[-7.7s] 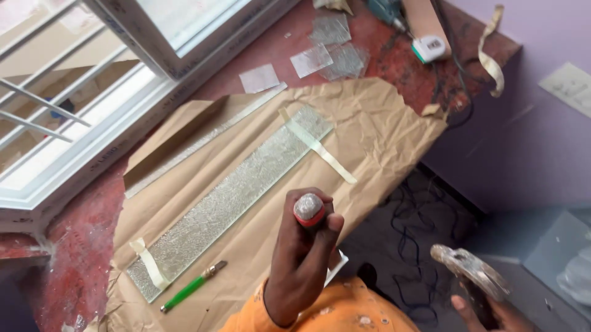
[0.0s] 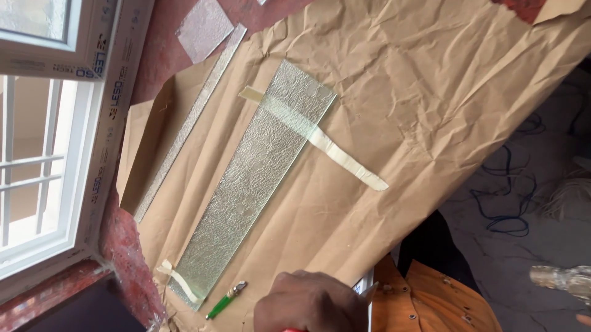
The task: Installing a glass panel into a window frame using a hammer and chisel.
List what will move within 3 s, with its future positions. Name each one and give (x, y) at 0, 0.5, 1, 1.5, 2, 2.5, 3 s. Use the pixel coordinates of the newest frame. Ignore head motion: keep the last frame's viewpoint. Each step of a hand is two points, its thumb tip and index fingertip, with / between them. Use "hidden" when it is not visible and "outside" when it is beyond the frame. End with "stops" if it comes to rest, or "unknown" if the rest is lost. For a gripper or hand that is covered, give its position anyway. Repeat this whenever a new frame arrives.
red-handled chisel: hidden hidden (223, 250) (322, 310) outside outside outside
claw hammer with black handle: (571, 281) (522, 268) (551, 324) outside outside outside (573, 320)
right hand: (246, 324)/(264, 316) (505, 293)/(515, 289) outside outside outside outside outside

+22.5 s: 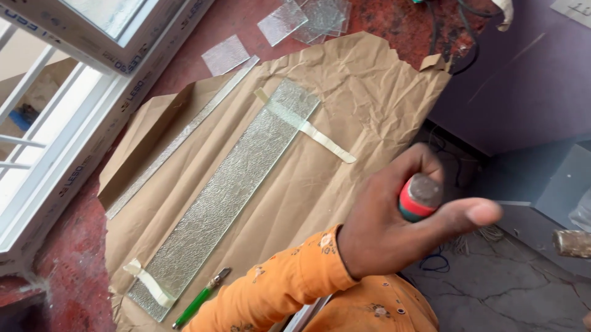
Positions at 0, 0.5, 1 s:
red-handled chisel: (418, 198) (434, 242) (452, 253)
left hand: (495, 210)/(428, 193) (476, 270)/(433, 238) (507, 289)/(453, 262)

